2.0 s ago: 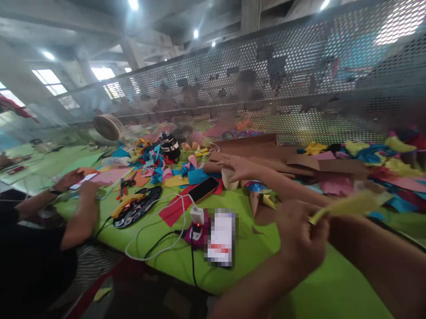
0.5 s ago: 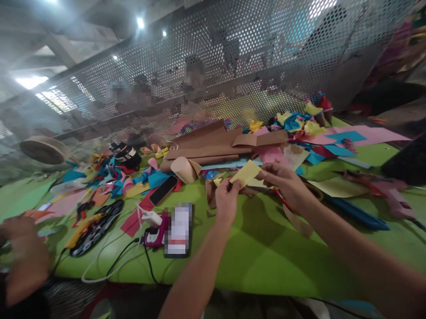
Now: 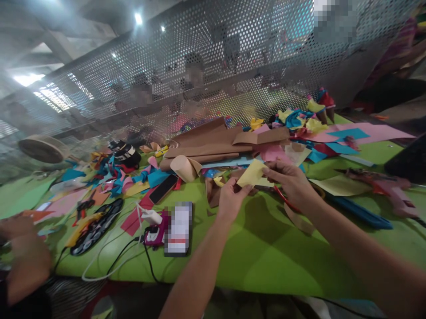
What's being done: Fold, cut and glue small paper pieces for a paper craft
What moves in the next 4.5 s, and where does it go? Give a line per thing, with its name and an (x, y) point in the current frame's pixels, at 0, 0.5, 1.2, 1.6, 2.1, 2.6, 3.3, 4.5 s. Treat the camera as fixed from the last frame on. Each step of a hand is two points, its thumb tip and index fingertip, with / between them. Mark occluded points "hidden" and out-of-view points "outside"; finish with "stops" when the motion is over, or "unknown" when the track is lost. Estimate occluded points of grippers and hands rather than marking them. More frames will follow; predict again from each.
small yellow paper square: (252, 174) (253, 183) (254, 181) (256, 183) (245, 182) (246, 174) (251, 183) (249, 184)
right hand: (260, 169)/(265, 175) (258, 172)/(264, 179) (260, 170)/(267, 177) (260, 170)/(266, 176) (249, 182)/(250, 175) (251, 182)/(248, 181) (260, 180)/(261, 178) (251, 182)/(254, 172)

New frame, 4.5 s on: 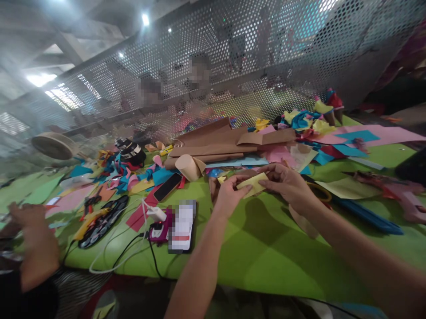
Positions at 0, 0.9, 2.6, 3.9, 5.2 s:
left hand: (256, 185)/(251, 179) (253, 184)/(255, 188) (265, 193)/(257, 174) (253, 183)/(251, 177) (242, 178)/(245, 180)
right hand: (255, 182)/(259, 172) (259, 177)/(264, 183) (261, 174)/(273, 183) (262, 179)/(262, 175) (271, 178)/(270, 179)

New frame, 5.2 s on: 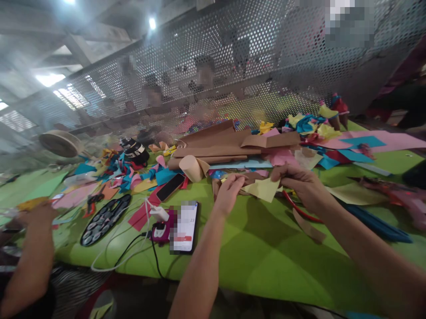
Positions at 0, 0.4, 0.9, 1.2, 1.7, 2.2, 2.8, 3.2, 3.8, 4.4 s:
left hand: (246, 180)/(249, 182) (255, 184)/(254, 189) (258, 188)/(260, 191) (257, 188)/(258, 191) (259, 188)/(258, 193) (259, 187)/(258, 191) (257, 187)/(259, 191) (257, 187)/(257, 193) (261, 186)/(259, 191) (254, 183)/(254, 183)
right hand: (276, 181)/(275, 181) (270, 175)/(266, 176) (262, 183)/(265, 184) (263, 179)/(270, 184) (272, 172)/(272, 179) (265, 176)/(274, 185) (260, 183)/(266, 186) (278, 168)/(282, 173) unknown

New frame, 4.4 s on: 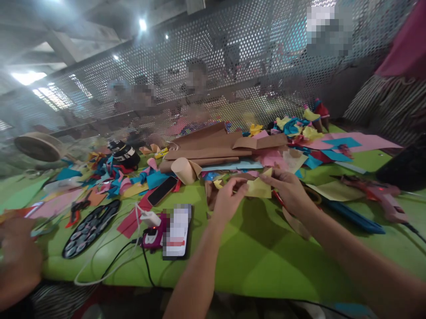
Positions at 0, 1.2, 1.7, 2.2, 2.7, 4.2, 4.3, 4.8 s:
small yellow paper square: (259, 187) (252, 180) (255, 181) (252, 181) (252, 184) (254, 185) (255, 184) (259, 179)
left hand: (245, 184)/(245, 184) (244, 185)/(249, 186) (244, 182)/(246, 185) (240, 185)/(242, 187) (241, 186)/(244, 187) (245, 190)/(247, 186) (246, 190)/(248, 186) (248, 191)/(253, 180)
right hand: (258, 174)/(265, 180) (258, 173)/(265, 185) (256, 177)/(261, 181) (252, 181)/(261, 186) (249, 185)/(255, 189) (248, 187)/(250, 188) (247, 188)/(250, 189) (249, 183)/(253, 190)

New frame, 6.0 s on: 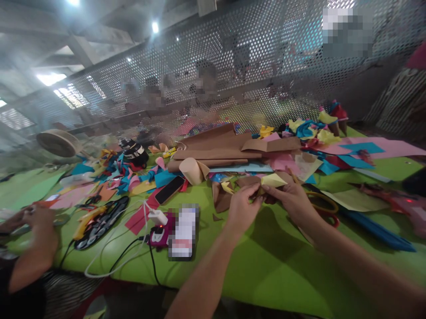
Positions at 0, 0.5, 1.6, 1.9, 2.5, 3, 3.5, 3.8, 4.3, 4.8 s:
small yellow paper square: (272, 181) (271, 184) (261, 190) (261, 190) (262, 184) (265, 190) (264, 190) (266, 190) (262, 185) (263, 187)
left hand: (261, 197)/(264, 184) (253, 196)/(259, 184) (254, 198)/(258, 184) (255, 195)/(259, 196) (250, 188)/(252, 191) (254, 192)/(258, 194) (255, 193)/(259, 195) (257, 193)/(260, 194) (253, 187)/(255, 187) (253, 186)/(257, 183)
right hand: (261, 186)/(264, 193) (259, 187)/(266, 193) (261, 188)/(265, 190) (260, 187)/(264, 190) (267, 183)/(270, 174) (265, 184)/(267, 183) (264, 186)/(265, 188) (262, 186)/(263, 186) (263, 186)/(264, 179) (263, 187)/(264, 181)

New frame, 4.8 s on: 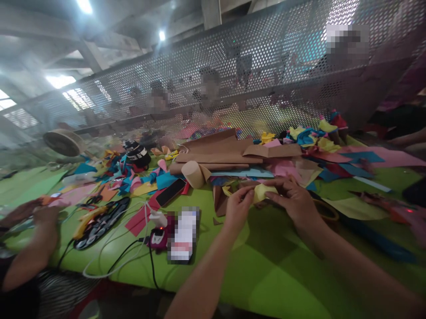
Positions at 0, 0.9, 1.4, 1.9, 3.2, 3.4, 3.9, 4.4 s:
left hand: (255, 190)/(258, 187) (250, 195)/(255, 192) (250, 196)/(254, 195) (253, 197)/(259, 195) (253, 197)/(260, 192) (250, 195)/(254, 192) (255, 195)/(257, 193) (254, 198)/(260, 195)
right hand: (265, 192)/(265, 185) (262, 195)/(263, 190) (261, 195)/(261, 193) (267, 189)/(273, 188) (262, 194)/(268, 188) (260, 196)/(265, 186) (261, 193)/(261, 191) (260, 194)/(262, 195)

